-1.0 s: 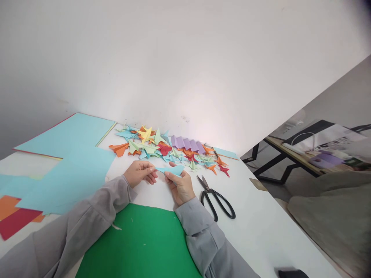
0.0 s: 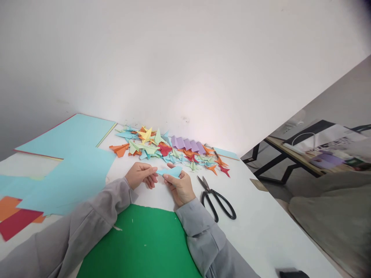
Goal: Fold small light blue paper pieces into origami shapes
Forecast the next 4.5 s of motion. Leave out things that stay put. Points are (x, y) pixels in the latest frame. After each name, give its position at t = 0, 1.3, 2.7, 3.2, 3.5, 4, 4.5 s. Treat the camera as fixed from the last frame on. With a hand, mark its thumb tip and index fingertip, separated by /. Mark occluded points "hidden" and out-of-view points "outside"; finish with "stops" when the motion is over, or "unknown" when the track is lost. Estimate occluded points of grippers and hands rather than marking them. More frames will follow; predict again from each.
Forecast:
left hand: (161, 169)/(157, 177) (165, 176)/(159, 180) (164, 175)/(158, 180) (162, 173)/(157, 178) (165, 175)/(159, 181) (165, 179)/(160, 181) (165, 180)/(158, 184)
right hand: (164, 175)/(168, 163) (164, 172)/(164, 164) (162, 174)/(164, 167) (170, 167)/(166, 165) (162, 175)/(166, 165) (162, 174)/(166, 166) (162, 176)/(164, 171)

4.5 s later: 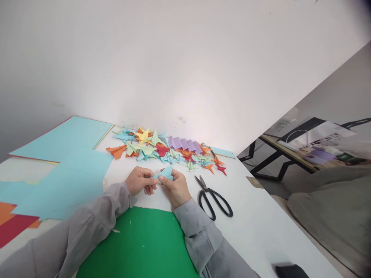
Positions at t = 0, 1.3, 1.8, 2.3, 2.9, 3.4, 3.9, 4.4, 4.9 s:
light blue folded paper: (165, 174) (163, 173) (163, 173) (158, 176) (151, 179) (156, 201) (156, 193) (153, 190) (152, 190)
left hand: (162, 181)/(156, 185) (161, 176)/(154, 179) (159, 174)/(152, 177) (151, 161)/(143, 173) (151, 161)/(143, 170) (163, 183)/(153, 188) (162, 185)/(159, 183) (161, 182)/(158, 182) (163, 184)/(158, 182)
right hand: (159, 176)/(161, 171) (165, 169)/(158, 180) (163, 171)/(158, 178) (157, 178)/(151, 187) (174, 169)/(166, 192) (158, 176)/(159, 181) (165, 171)/(166, 177) (160, 174)/(163, 180) (160, 175)/(163, 180)

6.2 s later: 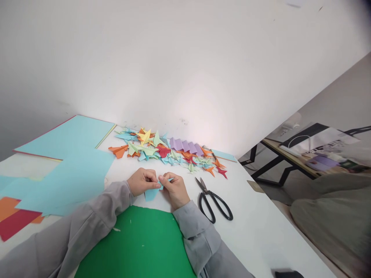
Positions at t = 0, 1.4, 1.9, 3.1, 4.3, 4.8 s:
left hand: (163, 188)/(157, 188) (161, 185)/(155, 188) (162, 185)/(155, 188) (161, 186)/(154, 188) (161, 181)/(159, 172) (161, 183)/(159, 175)
right hand: (159, 176)/(164, 185) (163, 173)/(164, 188) (166, 171)/(170, 191) (161, 175)/(166, 190) (162, 172)/(165, 181) (158, 177)/(164, 184)

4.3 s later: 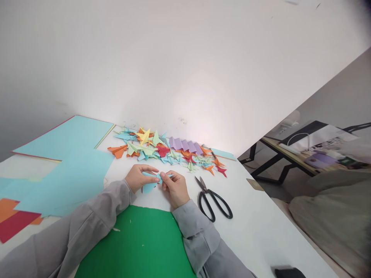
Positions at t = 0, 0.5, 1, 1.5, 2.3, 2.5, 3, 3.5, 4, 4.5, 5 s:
light blue folded paper: (151, 184) (151, 186) (154, 179) (158, 175) (157, 184) (157, 184) (151, 169) (151, 171) (150, 171) (151, 170) (150, 173)
left hand: (161, 181)/(158, 171) (161, 182)/(158, 174) (160, 176)/(158, 167) (157, 174)/(158, 161) (155, 180)/(167, 180) (154, 180)/(166, 181) (155, 171)/(153, 174) (159, 176)/(154, 177) (159, 178)/(155, 177) (160, 178)/(154, 177) (160, 178)/(158, 175)
right hand: (161, 172)/(164, 181) (157, 176)/(164, 183) (163, 171)/(169, 180) (169, 169)/(176, 179) (165, 172)/(174, 182) (164, 172)/(172, 183) (166, 171)/(164, 168) (160, 176)/(161, 173) stops

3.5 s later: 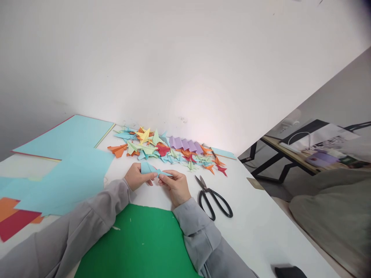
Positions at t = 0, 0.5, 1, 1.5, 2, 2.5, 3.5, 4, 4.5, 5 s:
light blue folded paper: (151, 170) (150, 170) (151, 169) (150, 172) (152, 171) (150, 172) (150, 175) (150, 177) stops
left hand: (159, 175)/(154, 176) (159, 177)/(155, 176) (160, 177)/(154, 176) (160, 177)/(158, 174) (160, 176)/(159, 174) (160, 177)/(159, 173) (158, 181)/(159, 172) (159, 181)/(158, 176) (157, 181)/(155, 177) (159, 184)/(152, 181)
right hand: (160, 175)/(161, 172) (159, 176)/(160, 173) (160, 176)/(162, 174) (159, 178)/(161, 175) (162, 176)/(164, 174) (161, 177)/(163, 174) (162, 180)/(156, 182) stops

